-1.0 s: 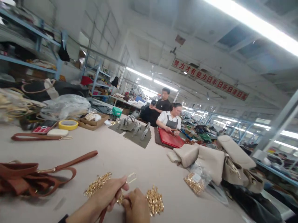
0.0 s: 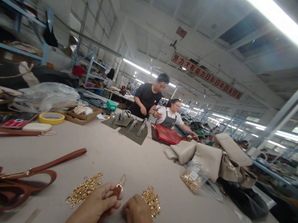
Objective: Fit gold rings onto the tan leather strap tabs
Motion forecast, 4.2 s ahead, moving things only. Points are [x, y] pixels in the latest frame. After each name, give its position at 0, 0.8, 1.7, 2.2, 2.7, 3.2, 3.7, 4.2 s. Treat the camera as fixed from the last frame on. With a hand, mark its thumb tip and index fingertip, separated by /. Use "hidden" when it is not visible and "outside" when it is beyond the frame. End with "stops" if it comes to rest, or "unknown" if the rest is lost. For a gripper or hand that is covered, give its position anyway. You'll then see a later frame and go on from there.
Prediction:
tan leather loop strap with gold clasp: [111, 201] outside [118, 205] [117, 208] [120, 207] [120, 208] outside outside
left hand: [123, 197]/[120, 195] [122, 202]/[124, 197] [120, 210]/[123, 216] [116, 217]/[122, 216] [117, 217]/[124, 220] [123, 214]/[130, 213] [120, 189]/[121, 201] [121, 205]/[120, 207]

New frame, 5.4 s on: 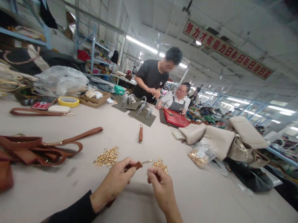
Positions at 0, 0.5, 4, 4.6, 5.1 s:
tan leather loop strap with gold clasp: [127, 172] [126, 180] hidden hidden hidden
tan leather loop strap with gold clasp: [83, 135] [83, 135] [93, 151] [117, 177] [114, 178]
left hand: [138, 168]/[136, 173] [141, 170]/[141, 173] [114, 140]/[123, 140] [127, 158]/[125, 149] [132, 164]/[130, 161]
right hand: [149, 175]/[146, 177] [143, 174]/[140, 174] outside [130, 172]/[127, 170] [125, 173]/[128, 175]

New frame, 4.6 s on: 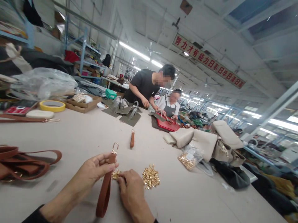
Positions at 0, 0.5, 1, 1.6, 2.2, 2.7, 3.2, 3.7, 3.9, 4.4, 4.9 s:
tan leather loop strap with gold clasp: [106, 186] [106, 185] [102, 186] [102, 188] [100, 202] [109, 193] [117, 185] [119, 187] [105, 201] [102, 203] [103, 207]
left hand: [118, 164]/[115, 155] [123, 170]/[121, 167] [119, 168]/[118, 164] [121, 169]/[118, 166] [125, 180]/[128, 177] [126, 185]/[130, 187] [127, 183]/[132, 185] [126, 186]/[134, 182] [125, 179]/[128, 172] [124, 178]/[124, 179] [128, 183]/[123, 187]
right hand: [120, 179]/[118, 177] [115, 181]/[118, 182] [117, 185]/[116, 184] [126, 195]/[121, 195] [131, 179]/[129, 178] [124, 184]/[124, 184] [125, 187]/[128, 186] [126, 184]/[130, 185] [138, 175]/[141, 172] [145, 182]/[139, 177] [143, 180]/[140, 180]

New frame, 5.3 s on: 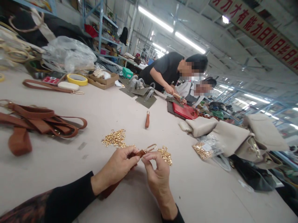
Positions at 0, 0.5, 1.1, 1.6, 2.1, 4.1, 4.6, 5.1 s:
tan leather loop strap with gold clasp: [121, 175] [123, 177] [124, 177] [129, 175] [138, 158] [55, 127] stops
tan leather loop strap with gold clasp: hidden hidden hidden hidden hidden hidden [113, 144] [127, 153]
right hand: [146, 159]/[145, 162] [146, 160]/[144, 164] [146, 159]/[145, 160] [145, 159]/[148, 158] [140, 159]/[131, 155] unknown

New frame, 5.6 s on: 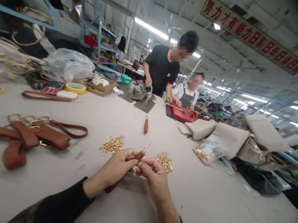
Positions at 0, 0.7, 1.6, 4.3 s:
tan leather loop strap with gold clasp: [122, 173] [135, 162] [129, 173] hidden
left hand: [142, 163]/[144, 161] [141, 166]/[144, 170] [143, 164]/[146, 159] unknown
right hand: [142, 164]/[142, 163] [139, 164]/[138, 166] [149, 161]/[152, 161] [147, 162]/[144, 163]

